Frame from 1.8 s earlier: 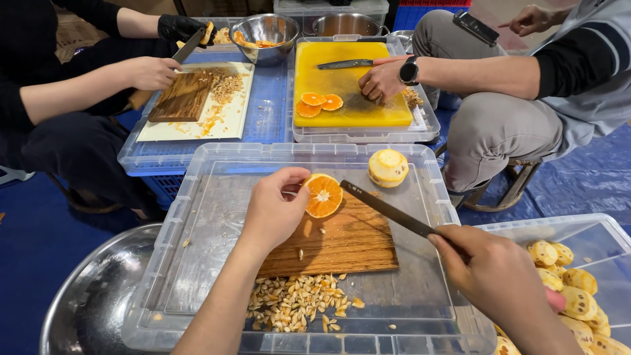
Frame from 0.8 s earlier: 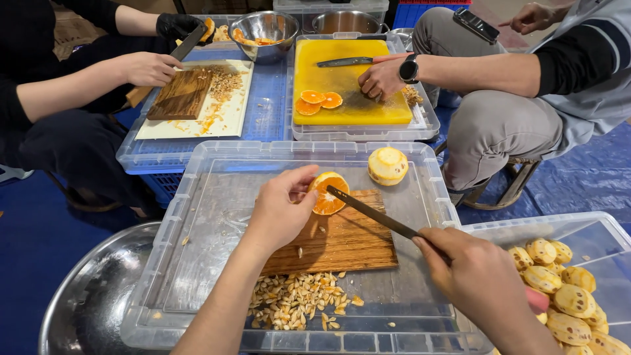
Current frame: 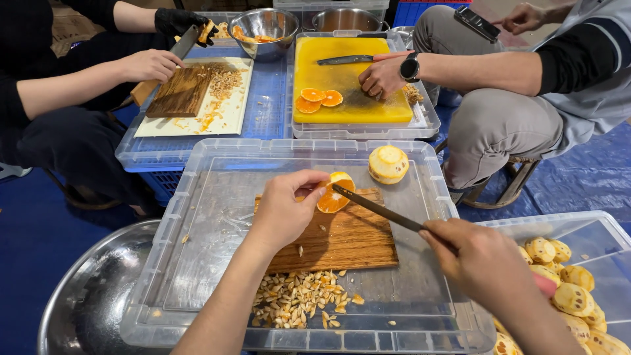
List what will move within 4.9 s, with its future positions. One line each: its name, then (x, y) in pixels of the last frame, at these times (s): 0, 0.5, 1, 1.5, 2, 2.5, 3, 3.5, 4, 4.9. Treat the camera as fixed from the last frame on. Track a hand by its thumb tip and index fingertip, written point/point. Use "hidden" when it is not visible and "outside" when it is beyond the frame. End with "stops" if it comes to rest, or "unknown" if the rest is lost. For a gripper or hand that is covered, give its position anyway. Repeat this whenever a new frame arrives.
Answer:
black-bladed knife with pink handle: (419, 228) (420, 225) (422, 228) (413, 235) (421, 232) (385, 274) (427, 242) (431, 233) (426, 236) (416, 238)
peeled orange half: (334, 192) (336, 194) (333, 191) (329, 190) (325, 189) (312, 183) (321, 192) stops
left hand: (324, 189)/(333, 179) (322, 189)/(333, 177) (318, 186)/(327, 177) (312, 185)/(322, 174) (311, 184)/(315, 172) (300, 180)/(305, 171) (303, 190)/(315, 171) (300, 188)/(320, 180) (307, 201)/(314, 166) (314, 194)/(323, 178)
right hand: (426, 238)/(424, 233) (432, 234)/(428, 230) (430, 238)/(428, 232) (420, 245)/(416, 237) (429, 241)/(428, 236) (392, 282)/(394, 280) (438, 253)/(433, 248) (445, 240)/(440, 244) (440, 244)/(435, 247) (425, 246)/(422, 249)

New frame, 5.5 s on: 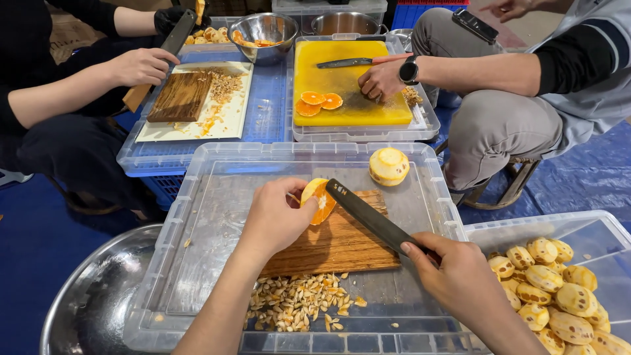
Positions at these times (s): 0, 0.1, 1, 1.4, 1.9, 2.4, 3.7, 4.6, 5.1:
black-bladed knife with pink handle: (401, 243) (400, 242) (412, 236) (408, 234) (400, 256) (419, 237) (425, 227) stops
left hand: (311, 198)/(322, 198) (312, 198)/(322, 198) (315, 201)/(327, 192) (311, 198)/(323, 189) (302, 191)/(309, 179) (291, 189)/(313, 184) (305, 226)/(335, 202) (308, 222)/(333, 197) (307, 220)/(327, 195)
right hand: (408, 248)/(404, 250) (407, 247)/(403, 251) (424, 243)/(419, 247) (419, 243)/(416, 237) (407, 265)/(405, 260) (435, 247)/(430, 244) (436, 238)/(433, 236) stops

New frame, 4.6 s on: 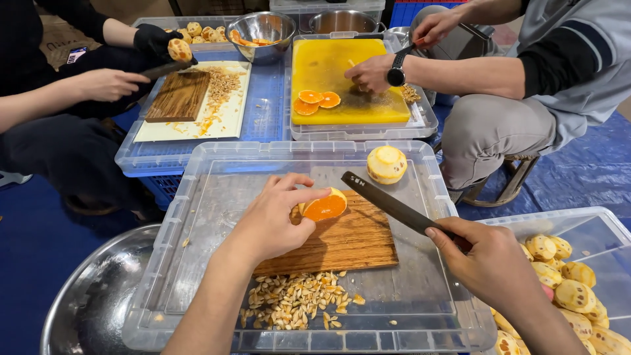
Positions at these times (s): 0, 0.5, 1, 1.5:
left hand: (306, 219)/(330, 195) (305, 218)/(325, 192) (311, 202)/(314, 179) (318, 211)/(332, 190)

